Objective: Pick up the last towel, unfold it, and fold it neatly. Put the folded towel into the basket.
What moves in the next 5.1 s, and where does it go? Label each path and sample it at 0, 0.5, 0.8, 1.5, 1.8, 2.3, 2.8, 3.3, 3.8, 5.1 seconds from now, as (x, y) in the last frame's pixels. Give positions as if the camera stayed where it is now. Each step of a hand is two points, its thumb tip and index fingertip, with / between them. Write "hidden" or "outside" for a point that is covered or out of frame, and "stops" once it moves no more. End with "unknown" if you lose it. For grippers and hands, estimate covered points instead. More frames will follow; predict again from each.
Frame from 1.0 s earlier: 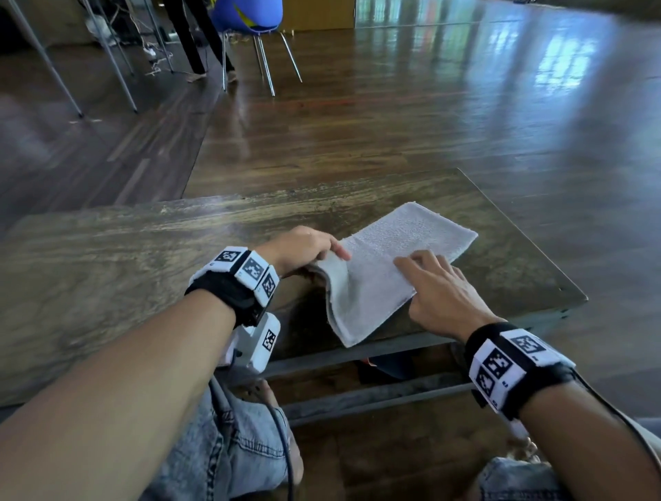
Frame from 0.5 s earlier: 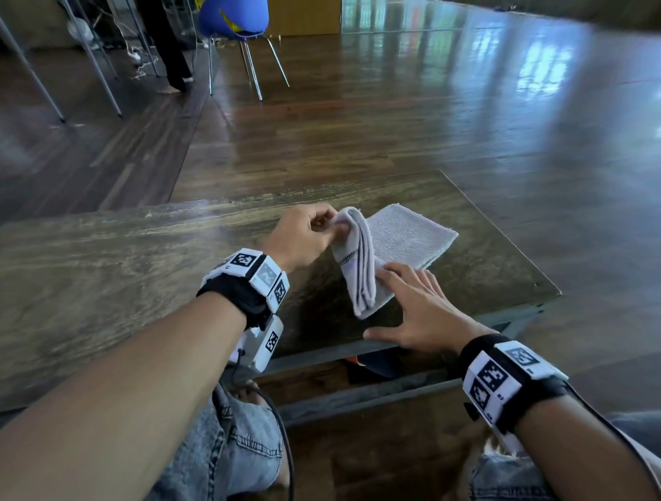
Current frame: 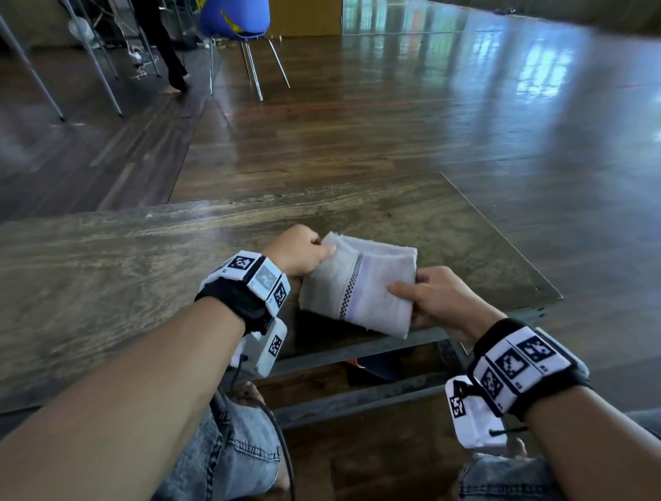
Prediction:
white towel with checkered stripe: (362, 284) (363, 281) (367, 280) (363, 276) (363, 280) (362, 282) (363, 281) (366, 281) (362, 287) outside
left hand: (335, 247)/(317, 262) (335, 245)/(320, 254) (337, 242)/(324, 254) (340, 235)/(340, 233) (366, 281)/(349, 242) (359, 264)/(350, 240) (357, 263)/(341, 239) (347, 259)/(324, 236) (336, 269)/(309, 263) outside
right hand: (387, 286)/(387, 287) (396, 259)/(395, 262) (397, 260)/(407, 269) (391, 278)/(412, 292) (365, 264)/(364, 245) (366, 265)/(378, 244) (372, 268)/(391, 246) (381, 276)/(399, 252) (387, 288)/(409, 273) outside

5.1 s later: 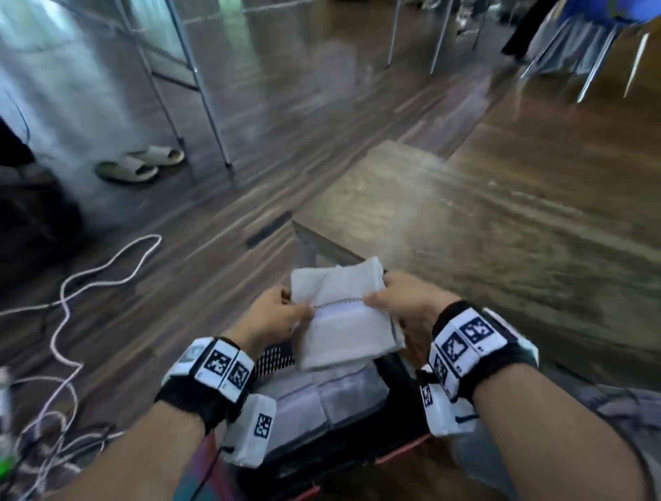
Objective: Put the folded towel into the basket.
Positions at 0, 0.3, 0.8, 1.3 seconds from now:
white towel with checkered stripe: (342, 313) (345, 382) (341, 373) (350, 370)
left hand: (314, 310)/(309, 306) (311, 397)/(317, 390) (322, 384)/(308, 364) (337, 382)/(342, 357)
right hand: (368, 302)/(369, 300) (365, 364)/(368, 366) (367, 367)/(371, 356) (363, 383)/(366, 383)

